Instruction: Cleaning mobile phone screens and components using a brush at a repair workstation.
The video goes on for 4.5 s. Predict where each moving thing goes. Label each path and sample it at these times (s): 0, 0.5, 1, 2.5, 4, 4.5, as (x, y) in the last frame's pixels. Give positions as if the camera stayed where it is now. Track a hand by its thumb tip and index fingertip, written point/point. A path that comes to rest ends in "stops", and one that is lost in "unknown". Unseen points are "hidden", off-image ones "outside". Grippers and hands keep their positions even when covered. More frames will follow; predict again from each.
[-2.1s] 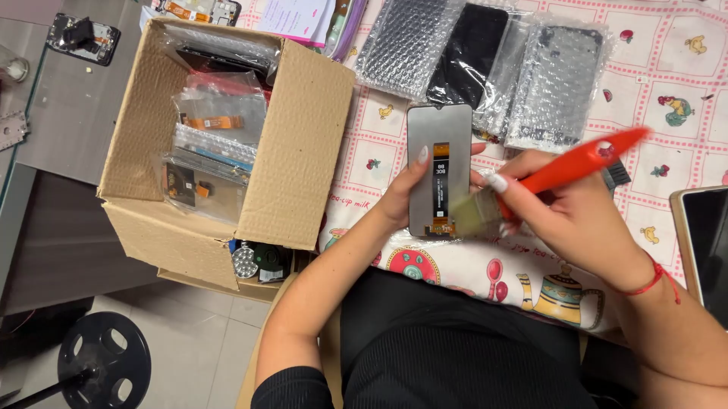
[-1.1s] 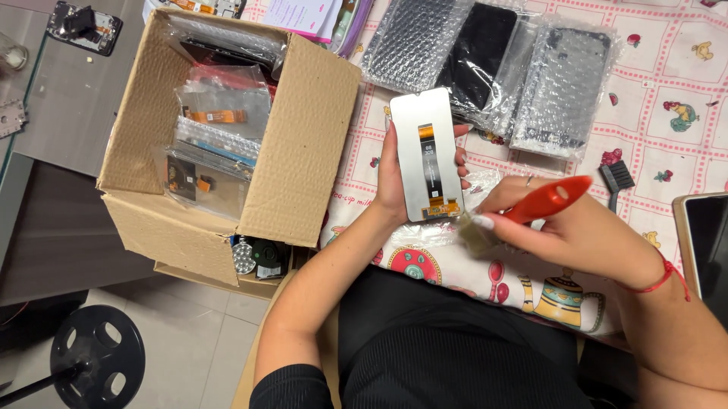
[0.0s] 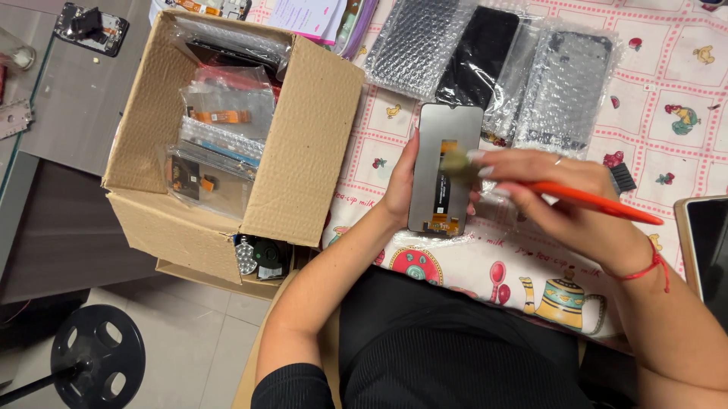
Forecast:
red-handled paintbrush: (548, 189) (570, 170) (581, 137) (600, 164) (546, 216) (586, 146)
phone screen panel with flex cable: (445, 169) (447, 170) (456, 185) (462, 189) (459, 182) (457, 190)
left hand: (416, 130)/(480, 158) (418, 129)/(491, 153) (436, 140)/(499, 180) (447, 147)/(506, 186) (438, 140)/(493, 161) (441, 147)/(493, 193)
right hand: (502, 187)/(486, 177) (520, 177)/(496, 183) (533, 134)/(528, 133) (571, 148)/(570, 144) (497, 230)/(479, 234) (532, 145)/(528, 149)

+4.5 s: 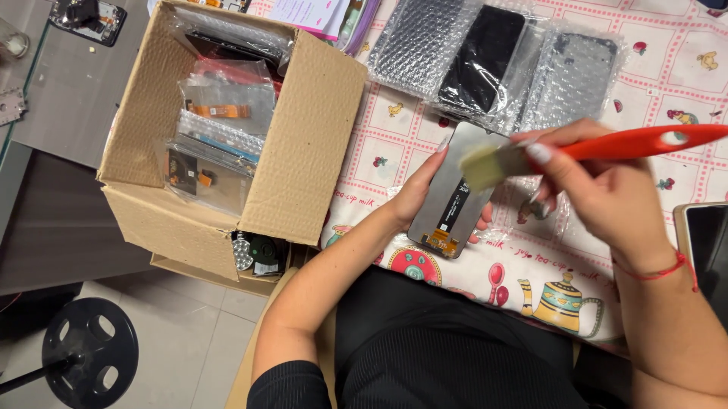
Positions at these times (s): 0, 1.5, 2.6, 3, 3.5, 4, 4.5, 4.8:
red-handled paintbrush: (591, 149) (595, 148) (515, 212) (521, 206) (510, 206) (518, 199) (537, 192) (558, 182)
left hand: (444, 147)/(494, 194) (443, 142)/(505, 176) (435, 141)/(492, 154) (438, 142)/(491, 158) (450, 153)/(480, 159) (453, 155)/(483, 160) (454, 153)/(493, 210) (456, 153)/(495, 204)
right hand: (537, 147)/(533, 150) (575, 137)/(573, 138) (479, 223)/(460, 222) (491, 217)/(466, 216) (485, 216)/(479, 230) (487, 206)/(469, 207) (497, 198)/(479, 189) (521, 184)/(508, 188)

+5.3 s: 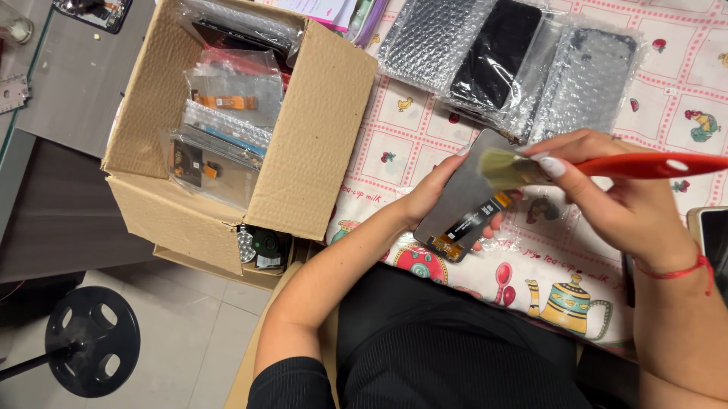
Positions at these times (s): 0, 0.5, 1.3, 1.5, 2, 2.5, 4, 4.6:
red-handled paintbrush: (599, 167) (612, 159) (556, 218) (550, 231) (527, 256) (553, 209) (582, 165) (546, 215)
phone screen panel with flex cable: (471, 194) (474, 196) (464, 175) (460, 171) (454, 165) (454, 165) (464, 184) (464, 174)
left hand: (468, 150)/(511, 203) (467, 150)/(522, 201) (447, 130)/(512, 158) (442, 130)/(506, 150) (430, 125)/(495, 142) (432, 125)/(493, 139) (450, 138)/(510, 171) (444, 130)/(506, 154)
right hand: (550, 162)/(535, 170) (563, 151)/(555, 156) (522, 211)/(514, 201) (517, 229)/(511, 224) (490, 262)/(485, 272) (517, 198)/(508, 193) (539, 150)/(534, 150) (510, 226)/(491, 227)

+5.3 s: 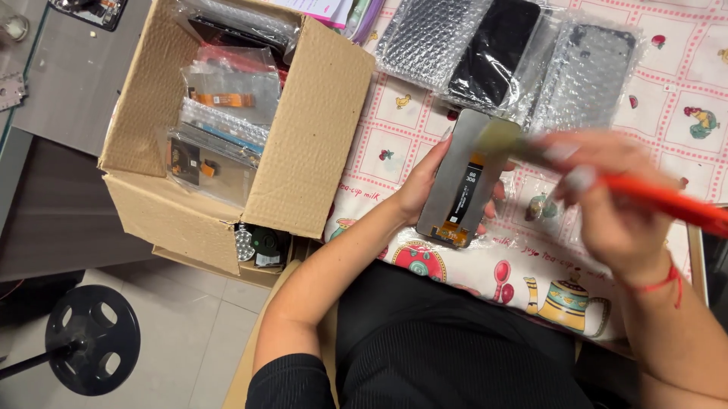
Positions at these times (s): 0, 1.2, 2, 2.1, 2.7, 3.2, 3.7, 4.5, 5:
red-handled paintbrush: (609, 182) (719, 99) (671, 126) stops
phone screen panel with flex cable: (468, 180) (474, 188) (482, 173) (493, 176) (722, 164) (631, 145) (629, 53) (654, 97) (636, 125)
clear plastic sleeve: (496, 212) (496, 212) (496, 212) (496, 212) (497, 213) (475, 224) (475, 225) (475, 222) (474, 233)
left hand: (452, 136)/(510, 167) (458, 142)/(520, 173) (492, 203)/(483, 138) (526, 222)/(492, 143) (537, 212)/(519, 165) (476, 204)/(460, 198) (468, 211)/(470, 199) (470, 238)/(465, 230) (473, 260)/(466, 250)
right hand: (581, 171)/(558, 163) (698, 97)/(721, 96) (507, 245)/(508, 198) (507, 246)/(510, 191) (667, 199)/(654, 186) (606, 179)/(590, 153) (569, 117)/(559, 81) (594, 166)/(589, 117) (566, 199)/(558, 193)

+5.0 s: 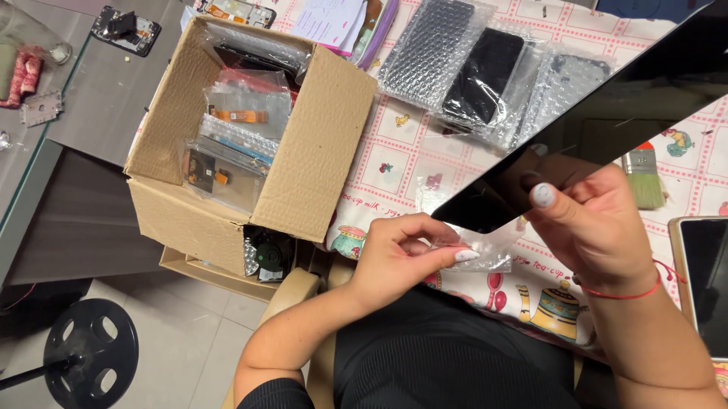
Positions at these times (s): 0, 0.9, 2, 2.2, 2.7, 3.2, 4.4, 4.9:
phone screen panel with flex cable: (591, 125) (589, 142) (522, 185) (490, 204) (497, 200) (465, 214) (500, 199) (494, 224)
clear plastic sleeve: (464, 231) (455, 223) (464, 227) (463, 227) (465, 225) (454, 224) (494, 197) (496, 203)
left hand: (462, 254)/(456, 245) (443, 238)/(444, 229) (448, 234)/(445, 216) (447, 235)/(440, 219) (443, 229)/(444, 214) (429, 219)/(431, 202) (464, 235)/(469, 233) (466, 249)/(475, 235)
right hand: (538, 190)/(532, 186) (546, 203)/(549, 197) (525, 194)/(591, 126) (511, 211)/(540, 165) (536, 195)/(565, 166) (497, 213)/(498, 185) (548, 164)/(552, 154) (558, 193)/(562, 180)

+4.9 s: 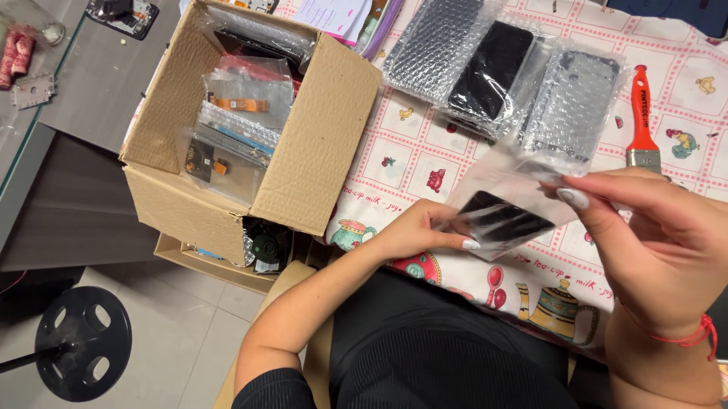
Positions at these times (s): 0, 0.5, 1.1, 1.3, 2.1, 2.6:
phone screen panel with flex cable: (500, 222) (505, 222) (471, 196) (471, 195) (442, 189) (438, 196)
clear plastic sleeve: (507, 200) (516, 202) (475, 170) (473, 175) (443, 183) (438, 194)
left hand: (469, 245)/(478, 232) (472, 243)/(478, 234) (456, 215)/(463, 200) (451, 211)/(454, 195) (409, 181)/(418, 162) (405, 195)/(396, 189)
right hand: (571, 191)/(576, 178) (585, 156)/(640, 130) (516, 178)/(512, 145) (512, 180)/(512, 152) (486, 187)/(473, 171) (481, 202)/(473, 197)

